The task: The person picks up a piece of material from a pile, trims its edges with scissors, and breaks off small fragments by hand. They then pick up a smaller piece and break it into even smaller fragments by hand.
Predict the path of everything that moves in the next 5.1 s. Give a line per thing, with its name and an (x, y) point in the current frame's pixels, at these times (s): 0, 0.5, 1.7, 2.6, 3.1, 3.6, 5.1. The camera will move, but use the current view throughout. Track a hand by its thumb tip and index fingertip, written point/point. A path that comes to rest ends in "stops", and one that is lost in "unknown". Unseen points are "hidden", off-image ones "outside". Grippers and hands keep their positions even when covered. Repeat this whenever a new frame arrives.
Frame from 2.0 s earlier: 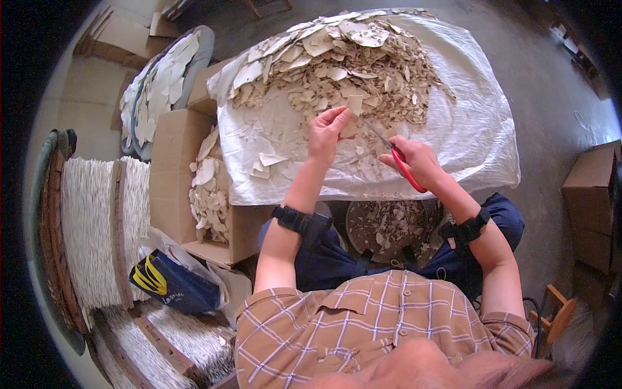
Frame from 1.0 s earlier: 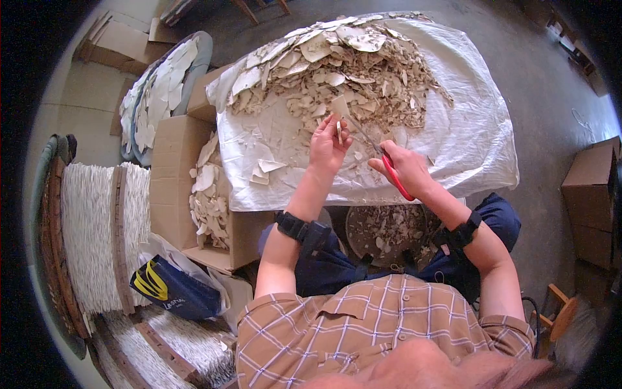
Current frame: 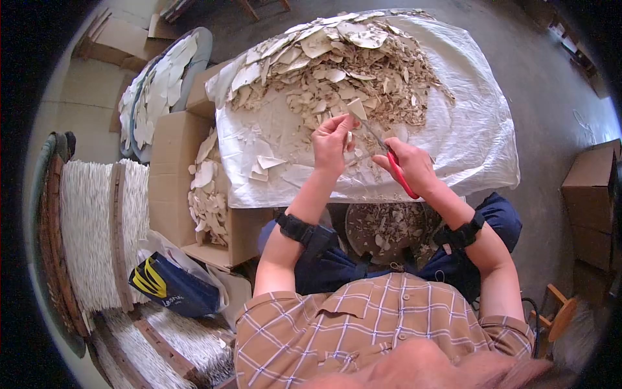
red-handled scissors: (389, 154) (390, 155) (418, 149) (401, 146) (400, 149) (399, 123) (407, 122)
rounded cream slice: hidden hidden (351, 91) (357, 112) (360, 114) (369, 136) (377, 129)
left hand: (347, 117)/(352, 117) (350, 124)/(352, 124) (348, 91)/(346, 88) (357, 115)/(359, 123) (354, 114)/(355, 121) (354, 122)/(360, 122) (366, 130)/(367, 131)
right hand: (377, 159)/(388, 145) (378, 160)/(394, 154) (409, 154)/(425, 150) (391, 154)/(402, 137) (391, 153)/(403, 146) (381, 133)/(386, 120) (388, 130)/(394, 118)

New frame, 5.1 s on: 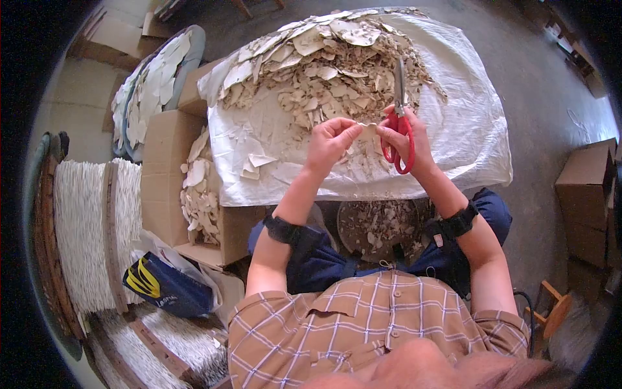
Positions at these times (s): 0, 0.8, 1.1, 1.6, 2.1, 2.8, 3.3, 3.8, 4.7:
red-handled scissors: (398, 119) (379, 152) (384, 150) (399, 123) (410, 118) (391, 133) (390, 149) (389, 154) (375, 148)
rounded cream slice: (367, 126) (335, 118) (337, 110) (363, 136) (367, 118) (345, 106) (344, 113) (345, 117) (321, 111)
left hand: (357, 127)/(358, 128) (325, 117)/(326, 116) (327, 112)/(328, 102) (354, 146)/(355, 142) (366, 127)/(367, 122) (342, 110)/(346, 105) (338, 116)/(338, 112) (342, 122)/(341, 122) (315, 115)/(321, 116)
right hand: (378, 127)/(385, 115) (370, 160)/(378, 146) (372, 155)/(383, 142) (380, 132)/(378, 119) (387, 123)/(393, 111) (374, 135)/(384, 125) (376, 160)/(385, 138) (376, 162)/(386, 148) (361, 155)/(374, 142)

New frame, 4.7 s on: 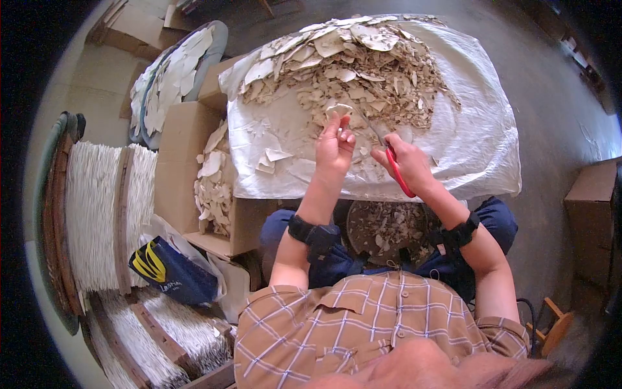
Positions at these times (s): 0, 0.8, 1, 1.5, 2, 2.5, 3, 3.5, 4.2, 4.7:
red-handled scissors: (387, 148) (386, 158) (407, 155) (456, 131) (462, 135) stops
rounded cream slice: (338, 111) (354, 127) (311, 138) hidden hidden hidden hidden hidden hidden hidden
small cream chip: hidden hidden hidden hidden (324, 98) (372, 118) (371, 117) (371, 120) (368, 119) (375, 126)
left hand: (332, 114)/(338, 115) (355, 130)/(358, 136) (313, 140)/(312, 145) (254, 127)/(263, 123) (325, 103)/(321, 100) (368, 120)/(373, 120) (371, 118)/(373, 119) (370, 122)/(372, 121) (365, 120)/(367, 119) (372, 125)/(373, 126)
right hand: (374, 154)/(387, 144) (373, 159)/(388, 159) (400, 156)/(406, 148) (462, 135)/(465, 130) (412, 125)/(415, 115) (381, 116)/(377, 116) (382, 118)/(384, 115) (381, 126)/(383, 121) (378, 125)/(377, 129) (382, 127)/(390, 128)

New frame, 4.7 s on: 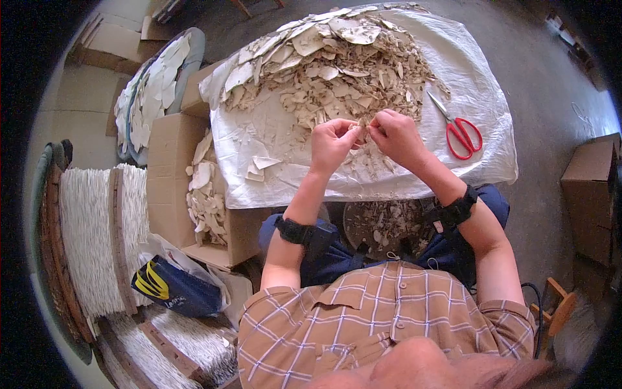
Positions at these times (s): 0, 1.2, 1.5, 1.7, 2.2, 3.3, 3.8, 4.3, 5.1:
right hand: (371, 128)/(378, 128) (383, 110)/(374, 115) (368, 123)/(370, 120) (369, 126)/(377, 125) (370, 123)/(373, 121) (377, 126)/(372, 131) (371, 127)/(374, 124) (366, 126)/(370, 123) (371, 123)/(375, 120)

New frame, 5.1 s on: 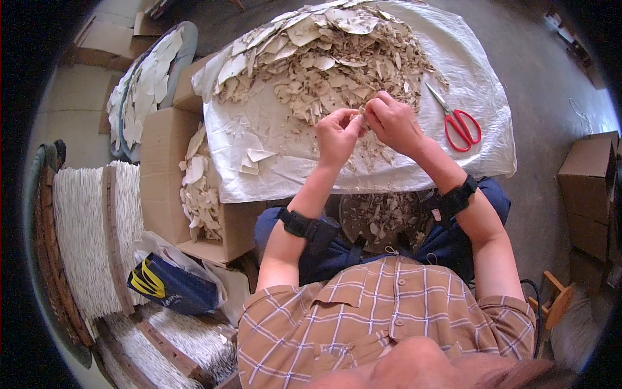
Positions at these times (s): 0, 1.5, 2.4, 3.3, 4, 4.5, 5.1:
small cream chip: (362, 111) (352, 102) hidden hidden hidden hidden hidden
small oval cream chip: hidden hidden hidden (313, 89) (358, 103) (291, 105) hidden
left hand: (361, 116)/(360, 114) (351, 107)/(347, 105) (204, 135)/(210, 131) (317, 101)/(307, 91) (352, 112)/(346, 99) (287, 90)/(291, 94) (287, 93)/(278, 95)
right hand: (369, 114)/(374, 110) (383, 102)/(381, 113) (397, 129)/(397, 124) (409, 128)/(410, 126) (380, 109)/(374, 111) (381, 107)/(379, 110) (381, 114)/(379, 118)

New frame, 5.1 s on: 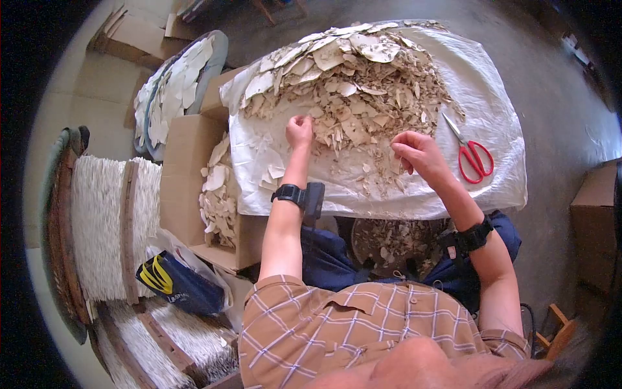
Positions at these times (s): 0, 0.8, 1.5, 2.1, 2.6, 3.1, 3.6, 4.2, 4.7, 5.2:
thin cream chip: (310, 118) (380, 136) (383, 148) (285, 152) hidden hidden hidden hidden hidden hidden
tan slice: hidden hidden hidden hidden hidden (332, 106) (318, 128) hidden hidden hidden
irregular white slice: hidden hidden hidden hidden hidden hidden hidden (344, 123) (360, 114) (388, 130)
left hand: (310, 115)/(302, 116) (371, 139)/(371, 137) (391, 150)/(390, 150) (277, 145)/(281, 148) (269, 137)/(280, 132) (331, 111)/(329, 102) (303, 131)/(305, 127) (349, 129)/(336, 122) (354, 118)/(351, 115) (383, 135)/(379, 129)
right hand: (395, 145)/(393, 148) (396, 135)/(392, 138) (398, 147)/(402, 145) (415, 127)/(410, 125) (422, 128)/(418, 124) (447, 127)/(442, 123) (440, 130)/(435, 126) (427, 130)/(423, 127) (421, 128)/(417, 126) (401, 135)/(401, 137)

